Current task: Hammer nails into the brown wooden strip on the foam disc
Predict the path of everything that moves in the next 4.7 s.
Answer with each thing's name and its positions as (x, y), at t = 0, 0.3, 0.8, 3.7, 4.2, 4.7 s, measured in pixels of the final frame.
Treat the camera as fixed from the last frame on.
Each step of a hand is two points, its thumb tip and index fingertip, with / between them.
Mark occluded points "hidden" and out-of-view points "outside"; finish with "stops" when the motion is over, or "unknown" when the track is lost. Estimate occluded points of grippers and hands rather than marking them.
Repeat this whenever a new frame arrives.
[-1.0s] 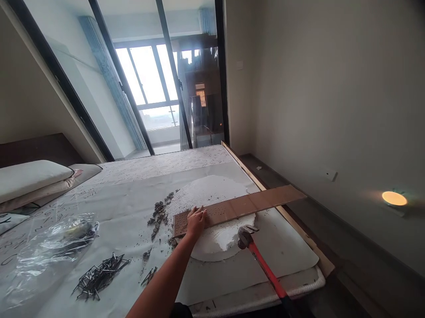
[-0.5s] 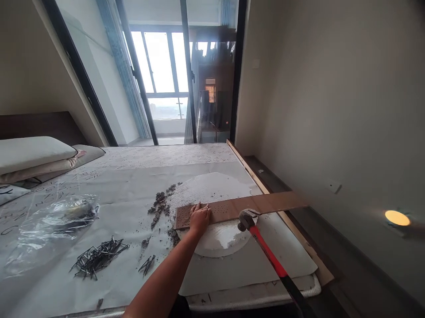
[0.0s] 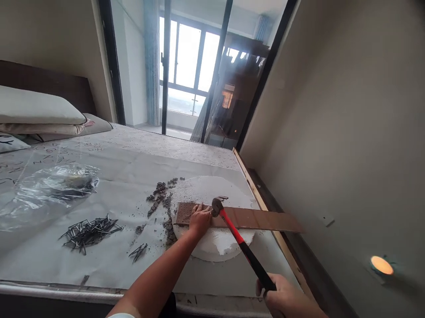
red and black claw hammer: hidden (231, 239) (246, 228) hidden hidden (255, 250)
left hand: (212, 213)/(215, 212) (212, 214)/(215, 212) (208, 215)/(210, 204) (217, 208)/(212, 219) stops

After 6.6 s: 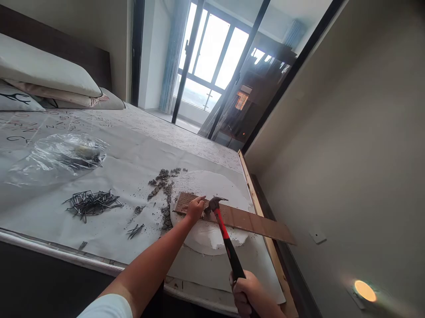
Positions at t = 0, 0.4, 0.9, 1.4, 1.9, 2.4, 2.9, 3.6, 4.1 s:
red and black claw hammer: (227, 241) (227, 242) (234, 251) (243, 262) (253, 276) (250, 276) (250, 284) (244, 280) (244, 276)
small metal nail: hidden hidden (215, 221) (134, 233) hidden hidden hidden hidden hidden

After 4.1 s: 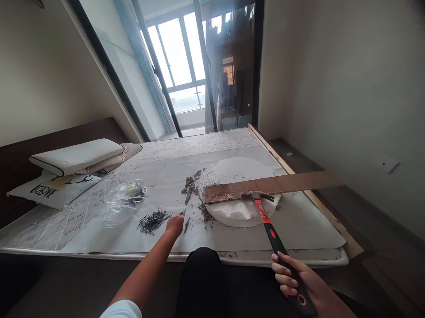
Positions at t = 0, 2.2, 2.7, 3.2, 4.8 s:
red and black claw hammer: (270, 229) hidden (256, 199) (257, 201) hidden
small metal nail: (184, 215) (235, 187) (235, 187) (236, 189) (228, 184)
left hand: (179, 223)/(183, 224) (236, 186)/(235, 192) (235, 188)/(235, 193) (236, 189)/(236, 193) (222, 187)/(226, 184)

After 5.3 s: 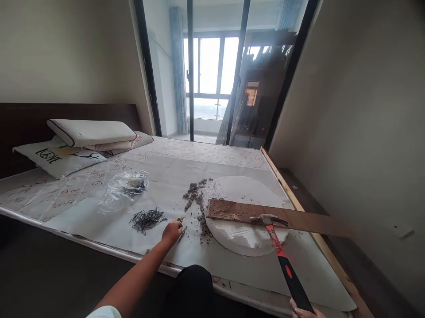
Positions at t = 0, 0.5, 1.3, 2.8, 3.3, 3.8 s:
red and black claw hammer: hidden hidden (294, 252) (292, 231) (272, 227) (278, 227)
small metal nail: hidden (184, 220) (249, 205) (249, 206) (248, 208) (247, 210)
left hand: (181, 227)/(183, 229) (184, 224)/(184, 225) (253, 201)/(250, 202) (249, 206)/(247, 213) unknown

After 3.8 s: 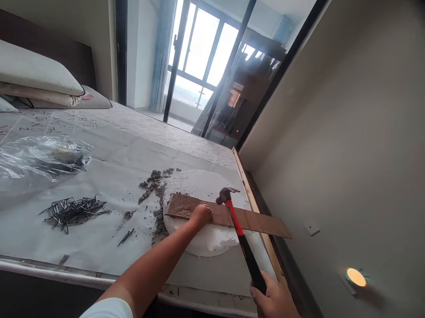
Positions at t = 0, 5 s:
right hand: (250, 288)/(246, 284) (257, 288)/(258, 289)

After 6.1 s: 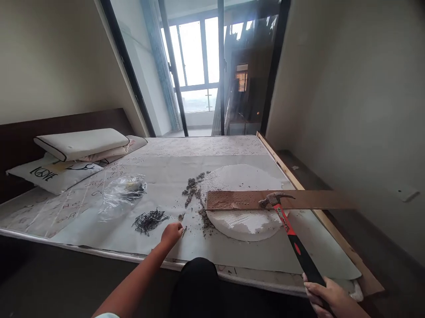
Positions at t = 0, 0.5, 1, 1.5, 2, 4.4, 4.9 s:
small metal nail: hidden (189, 213) (243, 190) (250, 195) (250, 195) (198, 212) (186, 226)
left hand: (181, 229)/(182, 230) (189, 214)/(190, 215) (246, 190)/(242, 196) (251, 192)/(248, 198) (251, 193)/(249, 198) (198, 215)/(202, 214) (183, 226)/(187, 225)
right hand: (302, 280)/(303, 283) (304, 276)/(303, 274) (308, 272)/(306, 268) (306, 271)/(307, 270) (307, 273)/(307, 271) unknown

